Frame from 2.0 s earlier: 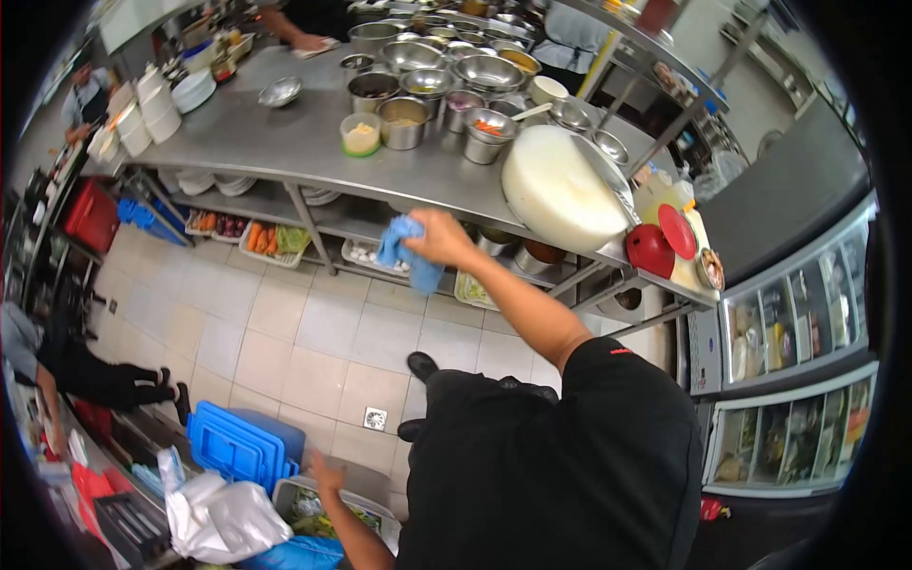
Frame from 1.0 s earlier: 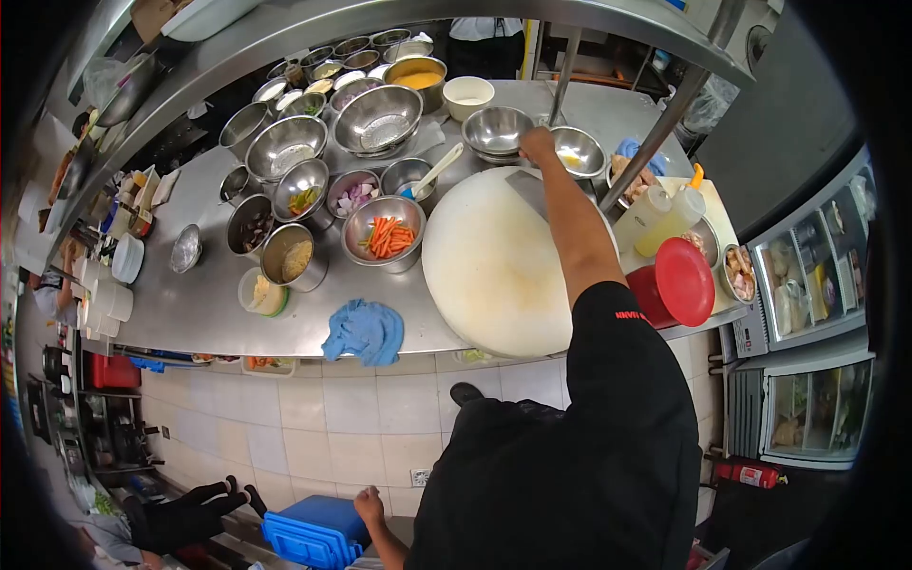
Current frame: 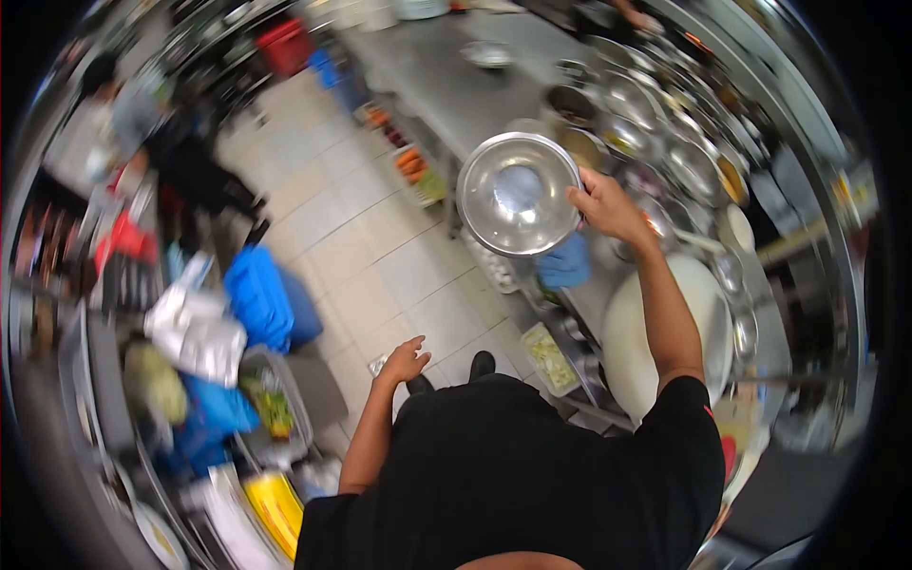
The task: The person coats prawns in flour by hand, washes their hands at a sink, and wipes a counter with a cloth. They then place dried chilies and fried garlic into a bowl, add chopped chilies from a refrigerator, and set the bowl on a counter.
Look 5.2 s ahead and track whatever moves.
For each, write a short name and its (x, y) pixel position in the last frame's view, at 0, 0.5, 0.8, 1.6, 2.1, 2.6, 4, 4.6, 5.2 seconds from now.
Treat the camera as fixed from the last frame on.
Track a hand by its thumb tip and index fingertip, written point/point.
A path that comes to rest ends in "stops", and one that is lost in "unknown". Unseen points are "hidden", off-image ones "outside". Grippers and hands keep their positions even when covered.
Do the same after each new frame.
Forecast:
blue cloth: (564, 262) (564, 262) (564, 262) (564, 262) (564, 262) (564, 262) (575, 247) (585, 232) (585, 232)
steel mixing bowl: (519, 194) (217, 345) (84, 389) stops
steel mixing bowl: hidden hidden hidden (731, 273) (731, 276) (609, 223) (457, 278) (473, 330) (467, 338)
left hand: (429, 356)/(422, 339) (346, 435)/(342, 430) (340, 443)/(335, 438) (435, 317)/(431, 304) (513, 255)/(505, 263) (543, 206)/(544, 214) (430, 273)/(430, 279) (452, 332)/(448, 338) (444, 341)/(439, 349)
right hand: (568, 194)/(562, 190) (196, 368)/(198, 372) (123, 440)/(123, 441) (746, 279)/(748, 284) (743, 292)/(740, 299) (650, 228)/(642, 219) (562, 226)/(565, 218) (549, 282)/(565, 276) (526, 286)/(530, 285)

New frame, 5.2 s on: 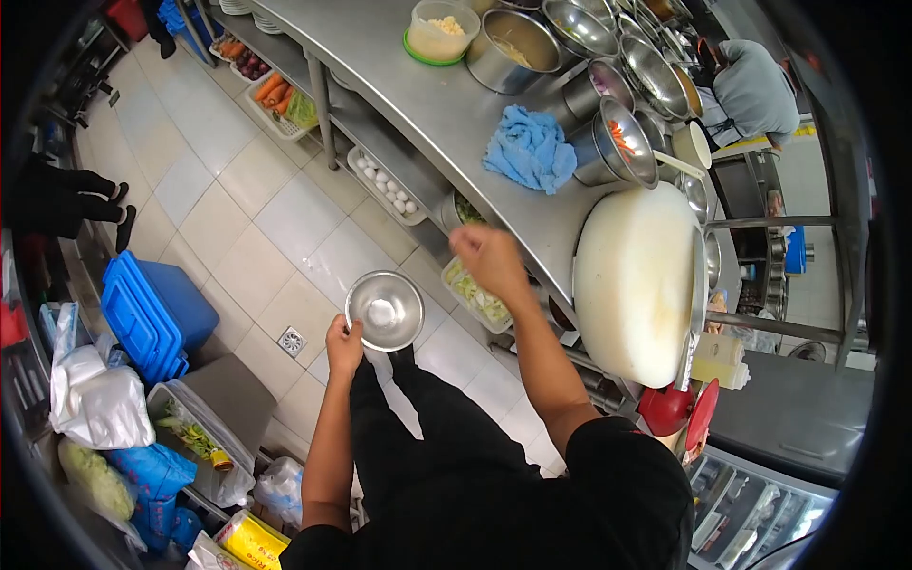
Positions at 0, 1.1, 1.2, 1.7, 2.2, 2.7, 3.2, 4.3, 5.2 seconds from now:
steel mixing bowl: (385, 309) (292, 486) (282, 512) outside outside outside outside outside outside
left hand: (356, 322)/(353, 333) (294, 507)/(293, 502) (291, 530)/(292, 525) outside outside outside outside outside outside
right hand: (463, 240)/(467, 235) (370, 222)/(371, 212) (255, 381)/(242, 376) unknown

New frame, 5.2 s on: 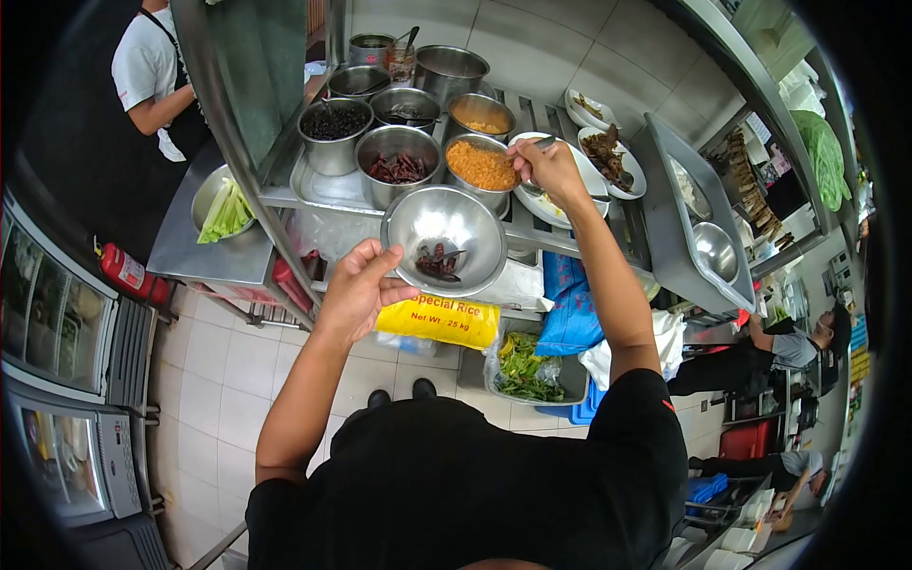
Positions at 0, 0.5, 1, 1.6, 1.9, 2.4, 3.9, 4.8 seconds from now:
steel mixing bowl: (443, 241) (445, 239) (445, 240) (445, 241) (441, 242) (436, 243) (305, 336) (266, 340)
metal spoon: (533, 147) (527, 151) (531, 161) (537, 162) (524, 181) (536, 159) stops
portion of fried garlic: hidden (486, 164) (433, 257) (433, 258) (431, 262) (425, 261) (305, 346) (270, 353)
left hand: (396, 248)/(393, 260) (398, 247)/(397, 258) (400, 247)/(395, 258) (398, 246)/(396, 256) (397, 247)/(394, 258) (390, 250)/(387, 259) (285, 365)/(291, 371) (253, 371)/(257, 373)
right hand: (520, 146)/(511, 158) (547, 141)/(535, 148) (530, 155)/(525, 167) (549, 157)/(535, 162) (538, 174)/(525, 181) (553, 146)/(540, 158) (466, 84)/(470, 84) (486, 68)/(488, 67)

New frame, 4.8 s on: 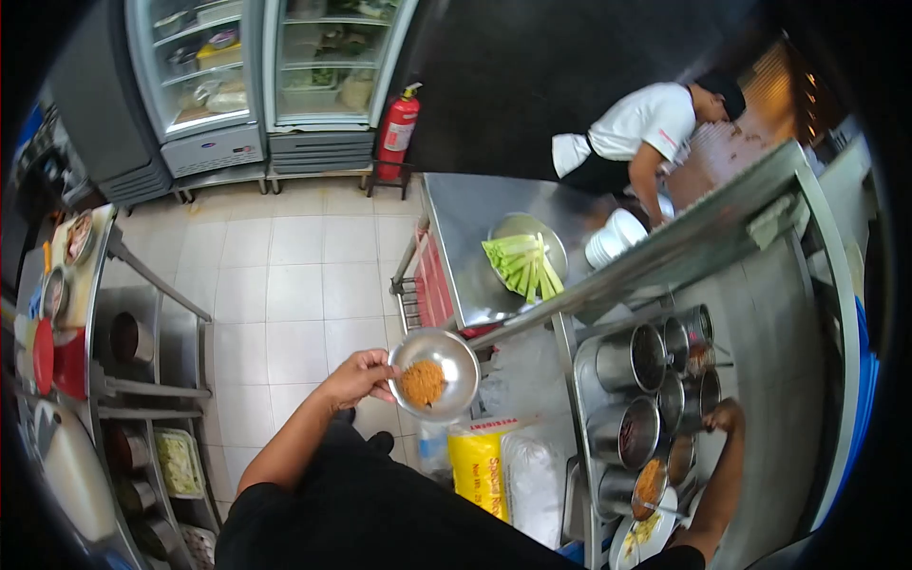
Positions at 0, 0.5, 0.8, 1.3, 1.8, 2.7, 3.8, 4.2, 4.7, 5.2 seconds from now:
steel mixing bowl: (433, 373) (361, 244) (281, 185) (203, 136) (141, 135) (121, 144) (124, 152) (134, 138) (154, 108) (158, 95)
portion of fried garlic: (422, 382) (351, 252) (273, 191) (199, 143) (141, 139) (119, 148) (121, 156) (131, 142) (151, 111) (155, 98)
glass refrigerator door: (200, 64) (200, 64) (200, 64) (200, 64) (192, 9) (183, 13) (129, 30) (186, 36) (203, 12) (203, 12)
left hand: (396, 367)/(394, 371) (329, 244)/(326, 251) (261, 190)/(260, 197) (189, 148)/(189, 153) (131, 147)/(131, 149) (111, 152)/(110, 153) (114, 159)/(113, 160) (128, 140)/(127, 141) (146, 112)/(145, 114) (147, 101)/(146, 102)
right hand: (711, 417)/(712, 418) (593, 348)/(593, 351) (291, 185)/(297, 187) (207, 120)/(210, 119) (152, 102)/(152, 102) (136, 93)/(139, 87) (114, 135)/(118, 134) (170, 143)/(175, 154) (168, 212)/(164, 211) (187, 66)/(185, 75)

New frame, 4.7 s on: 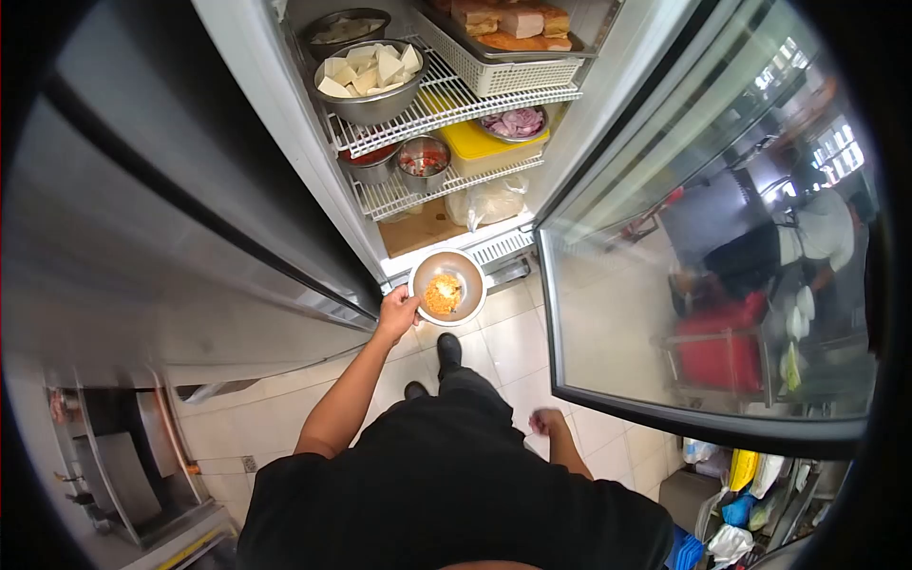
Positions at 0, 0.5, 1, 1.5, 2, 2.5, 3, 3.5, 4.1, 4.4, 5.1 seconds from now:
steel mixing bowl: (446, 286) (427, 253) (416, 224) (430, 212) (428, 210) (427, 209) (429, 208) (428, 208) (432, 210) (439, 207) (463, 219)
portion of fried garlic: (442, 294) (425, 261) (413, 233) (427, 222) (426, 220) (426, 221) (428, 221) (428, 220) (433, 222) (438, 220) (459, 234)
portion of chopped red chilies: hidden hidden hidden hidden hidden (425, 181) (427, 205) (430, 206) (432, 206) (438, 205) (505, 282)
left hand: (420, 296)/(419, 300) (403, 273)/(404, 275) (396, 244)/(398, 247) (408, 231)/(410, 232) (408, 229)/(409, 230) (408, 228)/(410, 229) (410, 225)/(411, 228) (410, 223)/(411, 227) (414, 224)/(415, 228) (418, 223)/(419, 226) (441, 229)/(442, 229)
right hand: (536, 404)/(536, 409) (438, 165)/(441, 185) (441, 162)/(455, 174) (412, 167)/(409, 161) (402, 164)/(400, 153) (422, 186)/(417, 183) (411, 160)/(411, 154) (396, 158)/(393, 146) (440, 208)/(433, 200) (434, 158)/(432, 153) (470, 213)/(467, 208)

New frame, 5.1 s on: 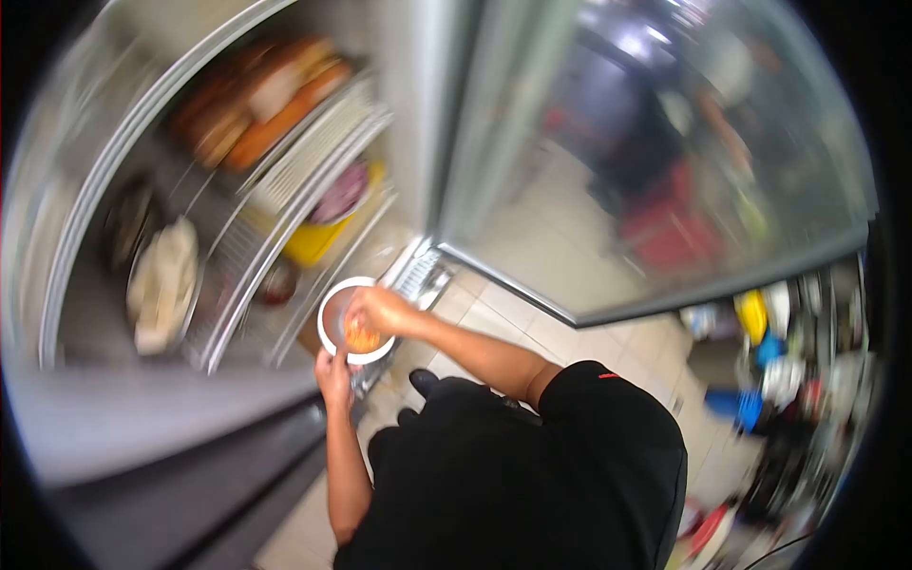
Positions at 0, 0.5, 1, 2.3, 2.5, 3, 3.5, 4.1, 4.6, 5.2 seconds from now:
steel mixing bowl: (356, 321) (483, 359) (522, 443) (492, 371) (531, 335) (664, 321) (747, 401) (768, 462) (765, 501) (768, 504)
portion of fried garlic: (362, 338) (478, 368) (514, 446) (488, 380) (516, 351) (660, 323) (745, 400) (768, 460) (765, 498) (768, 503)
glass refrigerator door: (648, 157) (648, 157) (698, 200) (320, 106) (416, 97) hidden hidden hidden hidden hidden
portion of chopped red chilies: (432, 351) (493, 362) (526, 444) (493, 375) (555, 360) (665, 326) (746, 406) (767, 464) (764, 501) (766, 506)
left hand: (342, 346)/(343, 342) (453, 359)/(450, 361) (499, 428)/(496, 428) (455, 375)/(452, 376) (504, 335)/(501, 336) (658, 306)/(658, 304) (749, 385)/(748, 382) (773, 449)/(773, 447) (768, 491)/(768, 490) (772, 495)/(773, 494)
right hand: (357, 322)/(351, 317) (745, 347)/(740, 336) (732, 370)/(707, 334) (336, 449)/(312, 419) (545, 291)/(538, 287) (726, 337)/(718, 341) (725, 435)/(723, 435) (794, 478)/(793, 477) (774, 511)/(773, 511) (763, 555)/(764, 555)

